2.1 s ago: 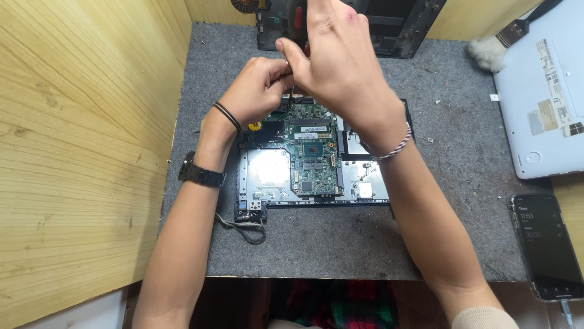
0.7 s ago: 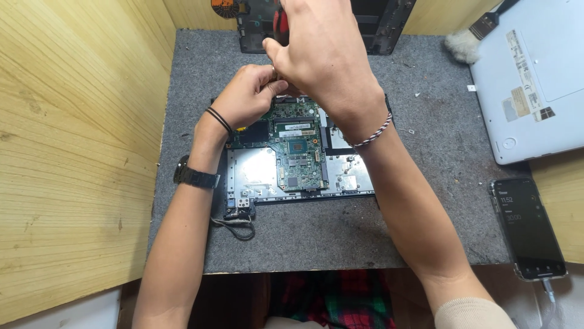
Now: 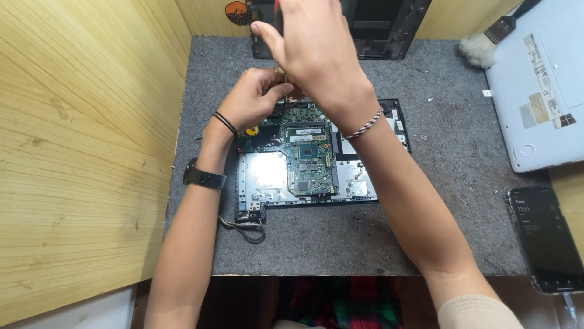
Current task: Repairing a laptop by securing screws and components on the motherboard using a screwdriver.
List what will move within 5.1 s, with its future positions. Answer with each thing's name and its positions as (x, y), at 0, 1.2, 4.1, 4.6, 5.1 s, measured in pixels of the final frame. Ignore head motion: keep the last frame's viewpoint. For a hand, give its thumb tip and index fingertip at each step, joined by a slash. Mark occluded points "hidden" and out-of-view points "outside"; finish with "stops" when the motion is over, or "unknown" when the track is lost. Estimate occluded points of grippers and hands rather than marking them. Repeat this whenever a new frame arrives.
red and black screwdriver: (278, 22) (339, 45) hidden hidden (338, 11)
left hand: (292, 87)/(291, 98) (293, 89)/(296, 96) (283, 64)/(290, 72) (282, 60)/(287, 71) (277, 56)/(286, 70)
right hand: (257, 25)/(285, 11) (354, 5)/(357, 14) unknown

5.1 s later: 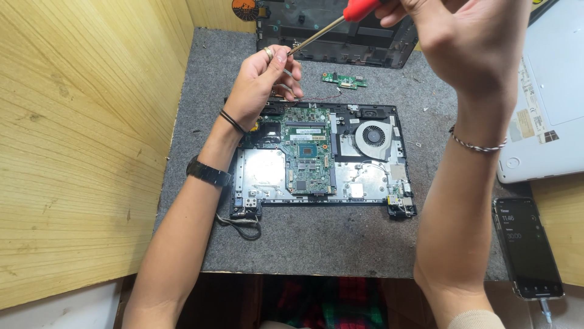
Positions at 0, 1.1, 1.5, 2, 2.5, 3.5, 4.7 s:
red and black screwdriver: (356, 10) (265, 63) (264, 65) (262, 66) (250, 63) (228, 64) (235, 64)
left hand: (286, 51)/(294, 66) (263, 75)/(267, 79) (261, 76)/(265, 79) (260, 77)/(263, 81) (256, 88)/(258, 79) (256, 89)/(251, 77) (256, 87)/(247, 83)
right hand: outside/(380, 7) (253, 34)/(279, 27) (251, 41)/(276, 28) (249, 42)/(273, 28) (230, 38)/(254, 21) (203, 41)/(205, 14) (238, 50)/(228, 25)

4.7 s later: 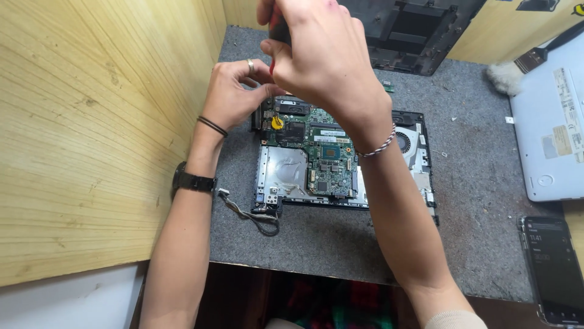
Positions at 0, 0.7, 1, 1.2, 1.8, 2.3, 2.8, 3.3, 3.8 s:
red and black screwdriver: (273, 64) (270, 36) (281, 40) (282, 73) (341, 36) (338, 29) (328, 23) (313, 31) (311, 29)
left hand: (288, 88)/(279, 82) (265, 81)/(265, 92) (275, 80)/(275, 91) (291, 91)/(286, 89) (294, 90)/(294, 86) (286, 73)/(280, 77) (271, 78)/(275, 76) (273, 82)/(275, 79) (273, 73)/(279, 69)
right hand: (277, 51)/(271, 26) (275, 55)/(265, 24) (281, 58)/(275, 24) (288, 62)/(286, 32) outside outside/(366, 22) outside/(369, 12) outside/(328, 8) outside/(322, 5)

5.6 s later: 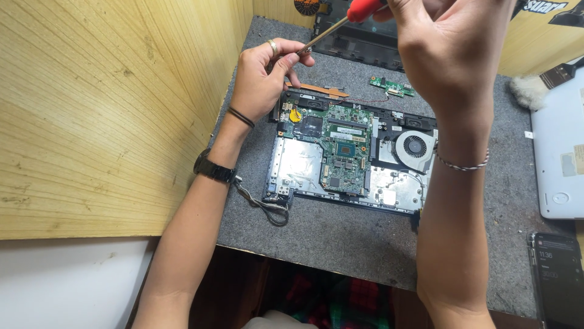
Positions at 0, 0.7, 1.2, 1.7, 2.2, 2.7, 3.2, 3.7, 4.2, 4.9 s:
red and black screwdriver: (360, 10) (359, 22) (345, 50) (317, 63) (329, 77) (335, 80) (332, 81) (332, 85) (361, 61) (396, 39)
tiny metal screw: (304, 52) (301, 72) (304, 112) hidden hidden hidden hidden hidden hidden hidden
left hand: (296, 55)/(306, 52) (297, 72)/(298, 73) (300, 111)/(300, 112) (302, 100)/(306, 98) (320, 117)/(323, 118) (327, 117)/(330, 120) (324, 117)/(328, 122) (326, 120)/(328, 124) (331, 124)/(337, 105) (332, 108)/(335, 110)
right hand: outside/(366, 5) outside/(359, 9) (350, 3)/(346, 33) (312, 21)/(321, 43) (320, 41)/(335, 46) (328, 45)/(342, 52) (325, 46)/(341, 51) (326, 56)/(340, 48) (363, 21)/(365, 56) outside/(412, 25)

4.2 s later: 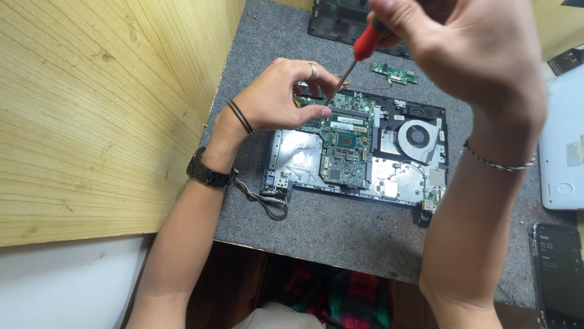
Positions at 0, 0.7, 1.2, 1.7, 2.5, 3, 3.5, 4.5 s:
red and black screwdriver: (366, 44) (406, 19) (407, 17) (392, 27) (371, 41) (347, 59) (342, 67) (336, 71)
left hand: (332, 113)/(338, 93) (333, 96)/(336, 98) (333, 91)/(336, 96) (332, 91)/(337, 95) (337, 95)/(346, 80) (337, 109)/(336, 105) (332, 116)/(331, 114) (326, 116)/(324, 118)
right hand: outside/(370, 39) outside/(425, 2) outside unknown

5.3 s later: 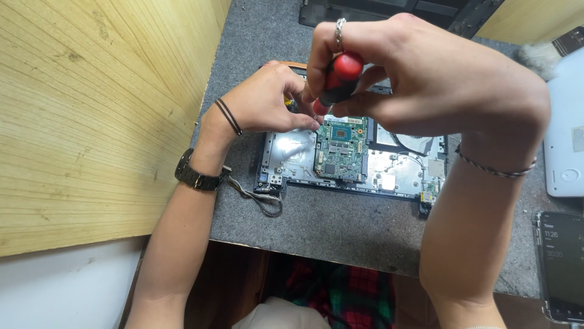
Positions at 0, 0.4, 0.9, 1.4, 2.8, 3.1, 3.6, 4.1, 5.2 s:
red and black screwdriver: (324, 102) (326, 97) (328, 85) (325, 87) (333, 94) (330, 92) (332, 91) (342, 74) (333, 95)
left hand: (319, 127)/(312, 123) (322, 125)/(316, 122) (327, 109)/(321, 107) (323, 109)/(327, 109) (329, 104)/(329, 105) (333, 113)/(333, 102) (332, 109)/(327, 102) (328, 105)/(324, 107) (331, 108)/(329, 104)
right hand: (332, 112)/(319, 95) (332, 107)/(322, 79) (317, 66)/(329, 31) (349, 74)/(329, 56) (320, 79)/(329, 44) (325, 77)/(336, 57) (325, 74)/(343, 50) (323, 85)/(327, 49) (318, 77)/(350, 61)

